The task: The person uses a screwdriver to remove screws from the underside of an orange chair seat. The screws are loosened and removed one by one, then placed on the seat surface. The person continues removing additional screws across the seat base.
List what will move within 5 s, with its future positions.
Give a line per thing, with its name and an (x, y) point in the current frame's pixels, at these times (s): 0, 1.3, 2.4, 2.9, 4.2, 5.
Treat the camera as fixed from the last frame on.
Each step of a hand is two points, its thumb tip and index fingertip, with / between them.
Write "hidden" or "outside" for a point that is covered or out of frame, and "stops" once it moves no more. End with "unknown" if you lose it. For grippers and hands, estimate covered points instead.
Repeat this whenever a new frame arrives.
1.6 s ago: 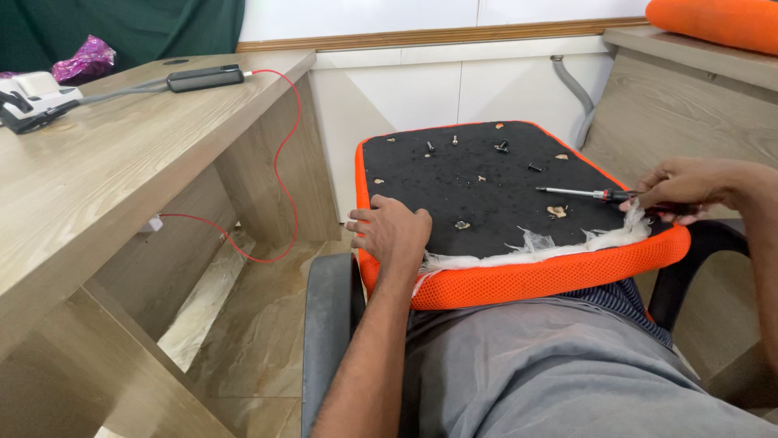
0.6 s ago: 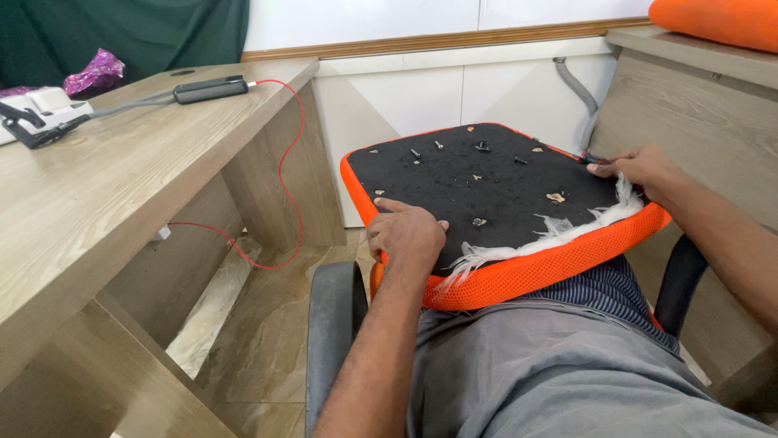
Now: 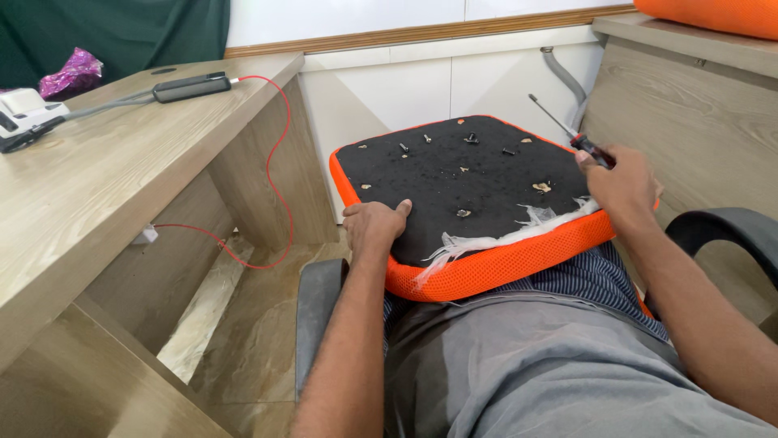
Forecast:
orange chair seat with black underside: (477, 197) (484, 203) (495, 201) (503, 205) (514, 210) (496, 213)
red and black screwdriver: (576, 139) (558, 155) (561, 157) (570, 155) (518, 166) (514, 167)
left hand: (408, 202)/(336, 215) (369, 191)/(328, 198) (350, 200)/(324, 214) (353, 220)/(332, 237) (378, 207)/(364, 190) (498, 228)/(496, 213)
right hand: (581, 157)/(597, 156) (566, 167)/(576, 184) (570, 167)/(590, 170) (582, 166)/(600, 168) (542, 168)/(540, 157) (523, 107)/(520, 107)

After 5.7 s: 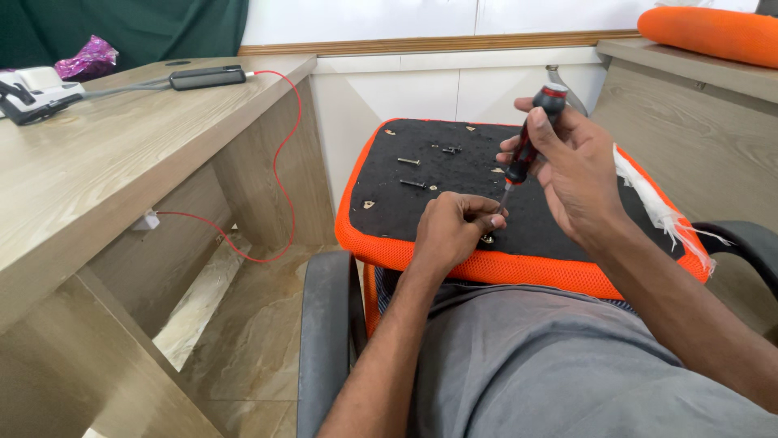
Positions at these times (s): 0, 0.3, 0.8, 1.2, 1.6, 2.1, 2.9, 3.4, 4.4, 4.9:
right hand: (538, 110)/(518, 105) (533, 115)/(528, 113) (556, 103)/(525, 112) (554, 108)/(529, 102) (549, 108)/(517, 100) (536, 116)/(533, 97) (545, 112)/(530, 100) (525, 127)/(522, 101) (531, 127)/(526, 108) (518, 138)/(521, 113)

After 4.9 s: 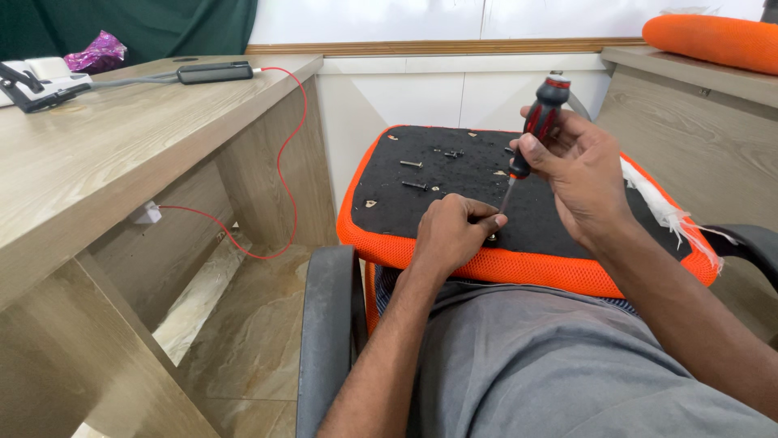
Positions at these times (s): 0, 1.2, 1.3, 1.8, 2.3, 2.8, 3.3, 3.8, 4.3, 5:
right hand: (522, 139)/(526, 114) (520, 143)/(517, 124) (522, 142)/(516, 127) (528, 138)/(519, 126) (533, 139)/(524, 123) stops

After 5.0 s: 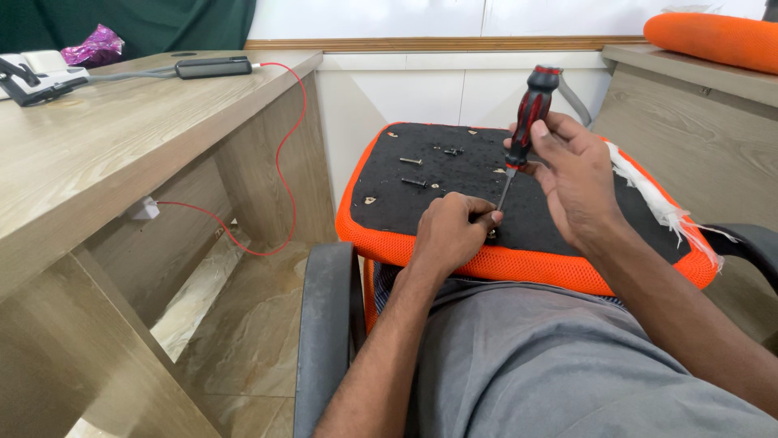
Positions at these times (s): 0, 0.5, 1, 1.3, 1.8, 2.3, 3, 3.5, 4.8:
right hand: (536, 129)/(525, 120) (526, 131)/(527, 120) (531, 134)/(534, 116) (528, 131)/(527, 120) (533, 130)/(529, 120) (543, 128)/(530, 118) (540, 122)/(528, 116) (539, 122)/(527, 117) (553, 122)/(529, 118)

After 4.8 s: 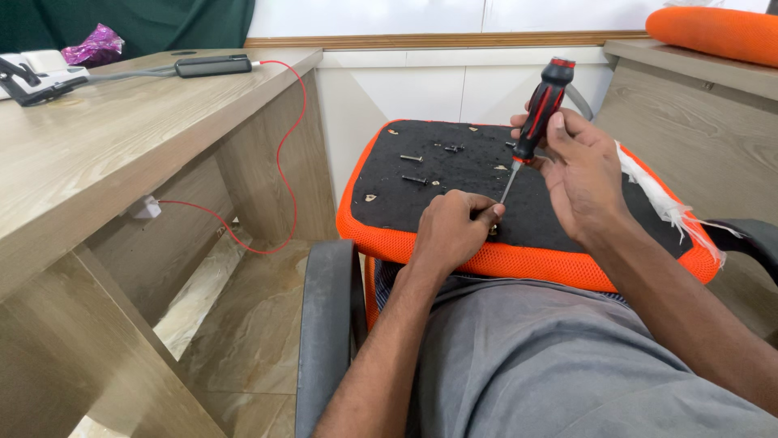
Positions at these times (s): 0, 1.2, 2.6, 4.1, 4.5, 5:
right hand: (555, 118)/(530, 113) (539, 122)/(532, 108) (539, 122)/(528, 115) (552, 123)/(538, 109) (541, 122)/(529, 113) (540, 127)/(525, 113)

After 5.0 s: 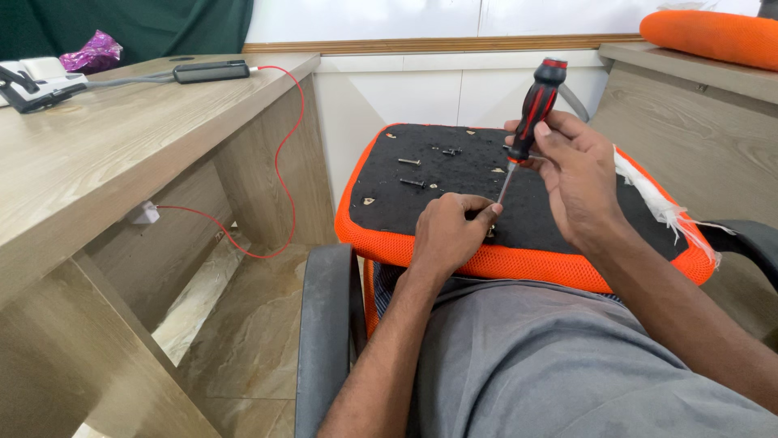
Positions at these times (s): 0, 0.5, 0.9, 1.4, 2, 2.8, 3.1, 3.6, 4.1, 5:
right hand: (541, 130)/(526, 116) (542, 117)/(525, 115) (548, 121)/(524, 118) (542, 130)/(530, 116) (532, 131)/(526, 113) (557, 119)/(536, 106) (543, 120)/(535, 110) stops

